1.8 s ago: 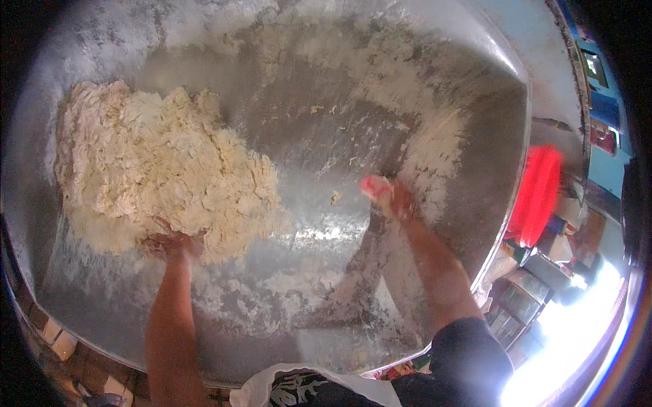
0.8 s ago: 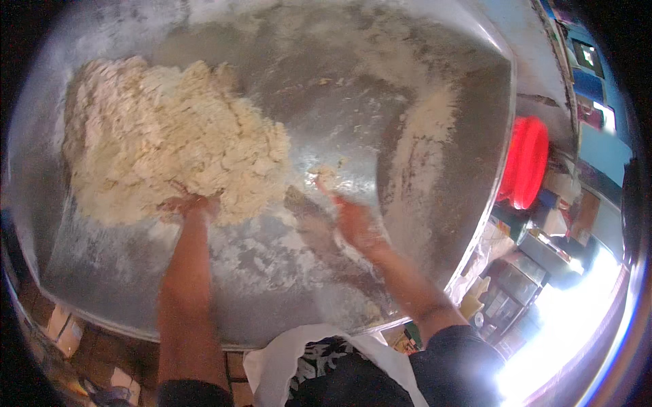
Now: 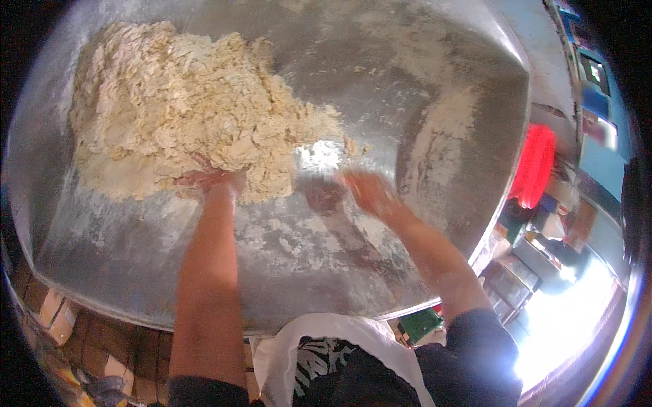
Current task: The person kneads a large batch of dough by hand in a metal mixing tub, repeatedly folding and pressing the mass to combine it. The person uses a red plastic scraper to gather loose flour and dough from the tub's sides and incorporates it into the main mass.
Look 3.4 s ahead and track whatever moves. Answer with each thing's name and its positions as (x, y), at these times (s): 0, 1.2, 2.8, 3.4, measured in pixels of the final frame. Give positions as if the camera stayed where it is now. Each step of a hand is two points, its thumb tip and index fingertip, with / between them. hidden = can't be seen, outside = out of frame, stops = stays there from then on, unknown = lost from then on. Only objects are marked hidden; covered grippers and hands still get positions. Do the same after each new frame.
large mass of pale dough: (188, 115) (188, 115) (188, 115) (162, 106)
red plastic scraper: (348, 181) (388, 183) (385, 145) (234, 82)
left hand: (244, 165)/(226, 163) (223, 186)/(213, 177) (238, 174)/(224, 164) (157, 202)/(159, 186)
right hand: (349, 180)/(343, 176) (397, 182)/(395, 175) (388, 141)/(391, 133) (228, 100)/(235, 81)

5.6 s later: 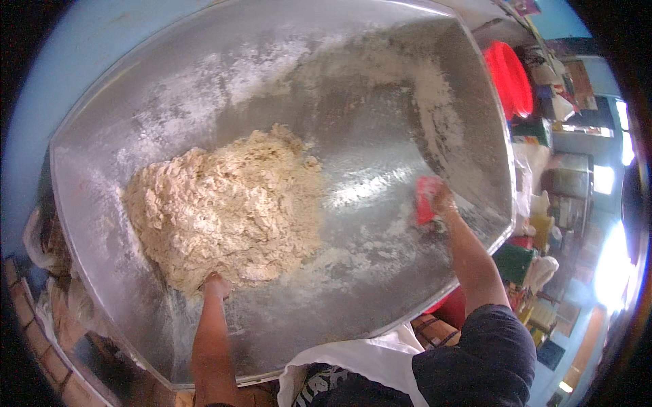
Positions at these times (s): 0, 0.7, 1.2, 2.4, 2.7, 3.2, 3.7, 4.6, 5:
large mass of pale dough: (226, 214) (226, 214) (226, 214) (225, 215) (226, 216) (242, 214) (250, 217) (258, 216) (247, 213)
red plastic scraper: (426, 198) (347, 146) (328, 119) (432, 154) stops
left hand: (227, 290)/(220, 285) (223, 292)/(217, 287) (224, 298)/(217, 290) (251, 254)/(258, 249) (275, 241)/(274, 234) (285, 189)/(278, 184) (335, 275)/(326, 255) (315, 284)/(311, 274) (294, 225)/(286, 219)
right hand: (430, 182)/(420, 176) (371, 144)/(354, 136) (333, 117)/(332, 109) (267, 154)/(273, 151) (300, 232)/(303, 202) (300, 178)/(300, 171) (361, 249)/(351, 233) (365, 224)/(360, 213) (326, 175)/(326, 169)

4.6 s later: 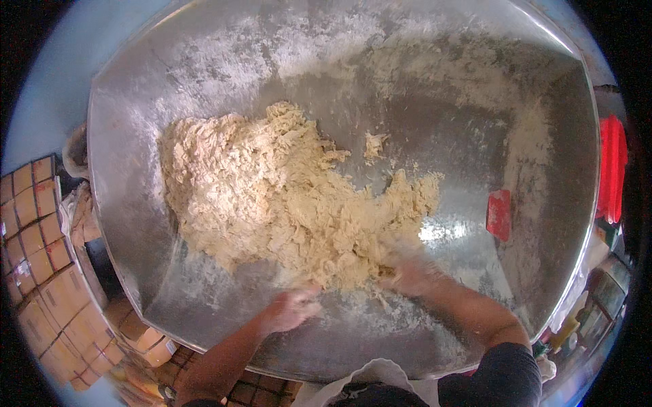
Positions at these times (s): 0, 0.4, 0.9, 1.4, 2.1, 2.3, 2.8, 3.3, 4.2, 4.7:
large mass of pale dough: (285, 201) (277, 192) (272, 194) (271, 195) (280, 196) (290, 208) (305, 199) (310, 201) (315, 185) (319, 197)
left hand: (307, 296)/(311, 283) (316, 228)/(312, 216) (233, 260)/(232, 258) (303, 264)/(304, 260) (276, 229)/(289, 226) (317, 278)/(324, 265) (355, 232)/(347, 206) (356, 244)/(354, 221) (368, 197)/(361, 176) (349, 283)/(347, 275)
right hand: (387, 263)/(390, 247) (370, 189)/(376, 180) (336, 115)/(349, 106) (319, 243)/(311, 199) (302, 200)/(314, 179) (342, 263)/(342, 217) (371, 219)/(384, 195) (374, 256)/(382, 222) (388, 200)/(404, 167) (373, 226)/(383, 194)

